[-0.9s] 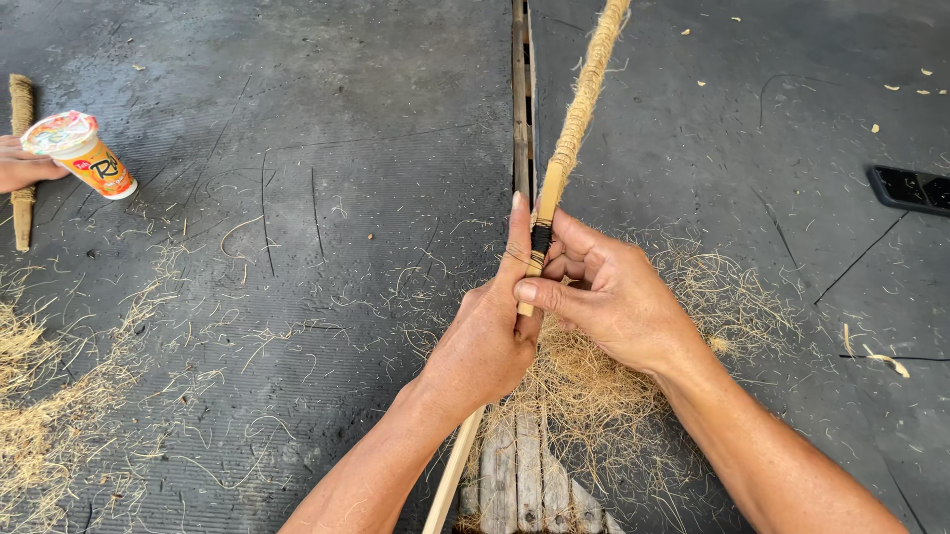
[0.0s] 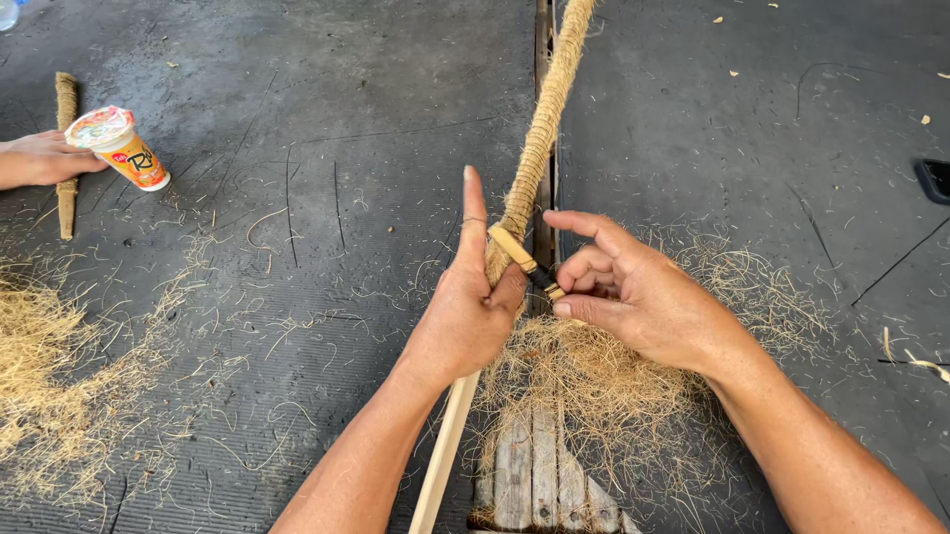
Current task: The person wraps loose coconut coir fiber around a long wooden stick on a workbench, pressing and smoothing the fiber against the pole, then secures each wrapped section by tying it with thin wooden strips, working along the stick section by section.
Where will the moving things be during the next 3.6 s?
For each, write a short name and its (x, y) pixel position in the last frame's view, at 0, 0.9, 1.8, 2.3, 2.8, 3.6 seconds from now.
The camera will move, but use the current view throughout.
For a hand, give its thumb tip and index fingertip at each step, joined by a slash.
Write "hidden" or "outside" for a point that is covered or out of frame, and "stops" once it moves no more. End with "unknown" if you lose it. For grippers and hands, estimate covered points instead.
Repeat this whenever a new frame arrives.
long coir-wrapped wooden pole: (515, 218) (537, 232) (532, 235) (543, 237) (540, 243) (513, 245)
short wooden stick wound with black thread: (531, 267) (685, 241) (632, 248) (619, 267) (608, 318) (731, 247)
left hand: (519, 270)/(454, 166) (505, 226)/(543, 227) (501, 224)/(542, 246) (539, 253)/(556, 265) (549, 256)/(557, 275) (507, 254)/(539, 253)
right hand: (556, 309)/(546, 220) (606, 240)/(656, 260) (571, 252)/(570, 243) (563, 260)/(598, 300) (563, 292)/(584, 329) (696, 257)/(686, 246)

